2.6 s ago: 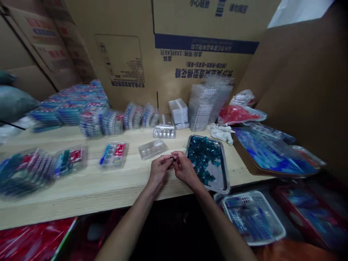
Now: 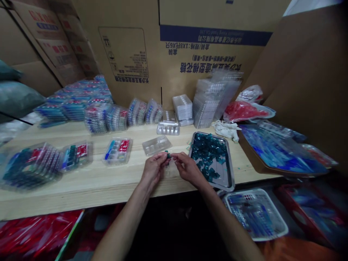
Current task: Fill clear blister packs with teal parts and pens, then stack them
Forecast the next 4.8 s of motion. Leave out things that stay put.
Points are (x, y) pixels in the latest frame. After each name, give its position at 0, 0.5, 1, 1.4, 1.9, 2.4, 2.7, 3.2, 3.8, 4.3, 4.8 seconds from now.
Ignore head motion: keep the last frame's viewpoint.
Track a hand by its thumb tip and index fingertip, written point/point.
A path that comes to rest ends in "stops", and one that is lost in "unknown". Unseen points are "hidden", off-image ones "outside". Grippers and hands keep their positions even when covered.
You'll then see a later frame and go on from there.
small teal plastic part: hidden hidden hidden hidden (194, 156) (183, 152) (177, 152) (169, 159) stops
left hand: (169, 156)/(167, 154) (168, 168)/(173, 170) (167, 160)/(168, 159) (185, 152)/(185, 150) (194, 159)/(196, 155) (185, 153)/(187, 151) (178, 154)/(179, 149) (174, 159)/(173, 156) (172, 158)/(173, 158) (167, 157)/(171, 156) (166, 159)/(170, 157)
right hand: (179, 162)/(172, 157) (200, 167)/(197, 160) (200, 158)/(196, 156) (183, 154)/(180, 148) (196, 157)/(193, 156) (212, 155)/(210, 154) (187, 161)/(180, 154) (179, 167)/(170, 161) (179, 166)/(171, 162) (169, 159)/(171, 162) (168, 158)/(170, 163)

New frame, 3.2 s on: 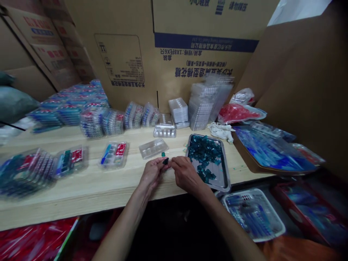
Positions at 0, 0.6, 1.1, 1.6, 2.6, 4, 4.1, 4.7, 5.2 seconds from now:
left hand: (171, 162)/(169, 158) (169, 160)/(169, 160) (163, 160)/(167, 158) (163, 161)/(166, 159) (163, 166)/(165, 164) (161, 162)/(162, 158) (163, 163)/(164, 161) (162, 166)/(163, 171) (159, 164)/(160, 167)
right hand: (176, 169)/(167, 164) (176, 168)/(167, 165) (165, 162)/(168, 165) (165, 161)/(167, 165) (167, 166)/(168, 167) (166, 163)/(168, 166) (166, 164)/(167, 166) (168, 167)/(167, 168) (163, 165)/(165, 169)

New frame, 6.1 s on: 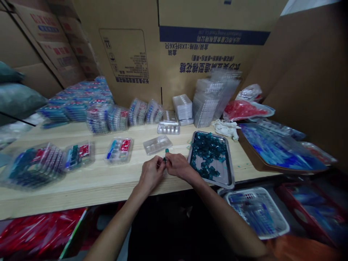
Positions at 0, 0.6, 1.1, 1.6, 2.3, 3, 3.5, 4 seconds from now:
clear blister tray for teal parts: (164, 160) (163, 160) (163, 160) (164, 160) (165, 160) (159, 180) (123, 168) (106, 147)
small teal plastic part: (167, 150) (167, 150) (167, 150) (167, 150) (167, 150) (164, 170) (136, 150) (113, 133)
small teal plastic part: hidden (163, 167) (163, 164) (161, 162) (169, 168) (162, 190) (128, 165) (110, 153)
left hand: (164, 163)/(163, 165) (161, 171)/(157, 174) (163, 166)/(166, 164) (160, 162)/(161, 160) (168, 172)/(174, 170) (155, 206)/(162, 198) (112, 176)/(106, 162) (91, 150)/(95, 148)
right hand: (168, 163)/(166, 163) (169, 166)/(167, 165) (167, 167)/(164, 166) (173, 162)/(168, 159) (180, 168)/(175, 168) (183, 201)/(169, 186) (147, 164)/(141, 165) (116, 146)/(116, 143)

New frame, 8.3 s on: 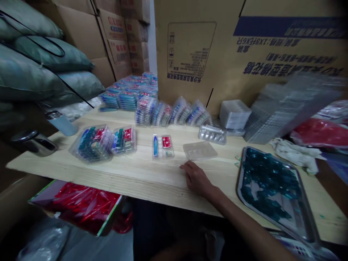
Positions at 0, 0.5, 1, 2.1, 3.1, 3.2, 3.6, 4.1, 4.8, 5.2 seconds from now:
clear blister tray for teal parts: (123, 138) (123, 138) (123, 138) (127, 139) (124, 136) (125, 136) (124, 134) (128, 138) (131, 136) (131, 136)
right hand: (189, 176)/(179, 170) (190, 177)/(182, 166) (173, 163)/(167, 157) (169, 154)/(163, 154) (127, 146)/(123, 147) (127, 146)/(123, 146) (126, 153)/(125, 147) unknown

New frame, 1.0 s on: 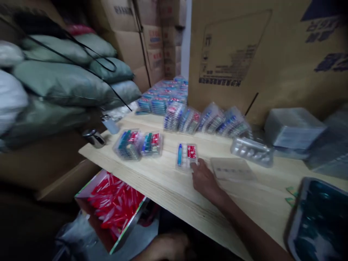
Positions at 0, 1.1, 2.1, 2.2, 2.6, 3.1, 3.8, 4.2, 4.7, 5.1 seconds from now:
small green and yellow eraser: hidden hidden hidden hidden hidden hidden (158, 162) (164, 162) (173, 163) (181, 164)
left hand: (196, 258)/(192, 255) (150, 149)/(152, 139) (150, 148)/(153, 137) (150, 149)/(153, 137) (149, 145)/(152, 135) (157, 151)/(160, 141) (152, 162)/(150, 161) (162, 161)/(162, 161) (182, 166)/(182, 163) (195, 166)/(192, 165)
right hand: (196, 175)/(190, 167) (192, 166)/(187, 165) (153, 149)/(149, 149) (153, 149)/(150, 149) (152, 156)/(151, 150) unknown

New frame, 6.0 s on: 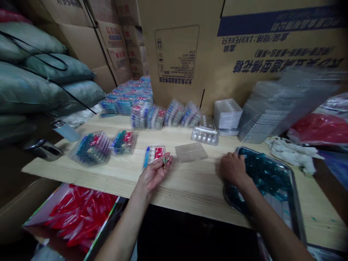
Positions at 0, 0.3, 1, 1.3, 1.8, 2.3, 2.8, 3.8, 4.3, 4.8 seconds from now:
small green and yellow eraser: (165, 160) (164, 159) (157, 161) (156, 163) (152, 165) (158, 165) (153, 158) hidden hidden hidden
small green and yellow eraser: hidden hidden (193, 162) (175, 169) (167, 174) (169, 174) (192, 167) (222, 159) (222, 159) hidden
left hand: (164, 163)/(167, 153) (163, 162)/(166, 151) (156, 167)/(158, 156) (153, 167)/(155, 157) (152, 168)/(151, 160) (158, 168)/(157, 160) (154, 158)/(155, 154) (150, 161)/(155, 160) (152, 178)/(158, 170) (166, 176)/(163, 165)
right hand: (223, 163)/(222, 163) (224, 162)/(224, 162) (195, 164)/(188, 161) (179, 170)/(170, 168) (171, 176)/(155, 168) (173, 179)/(157, 164) (212, 163)/(207, 159) (169, 172)/(159, 168) (197, 180)/(184, 163) (277, 191)/(267, 182)

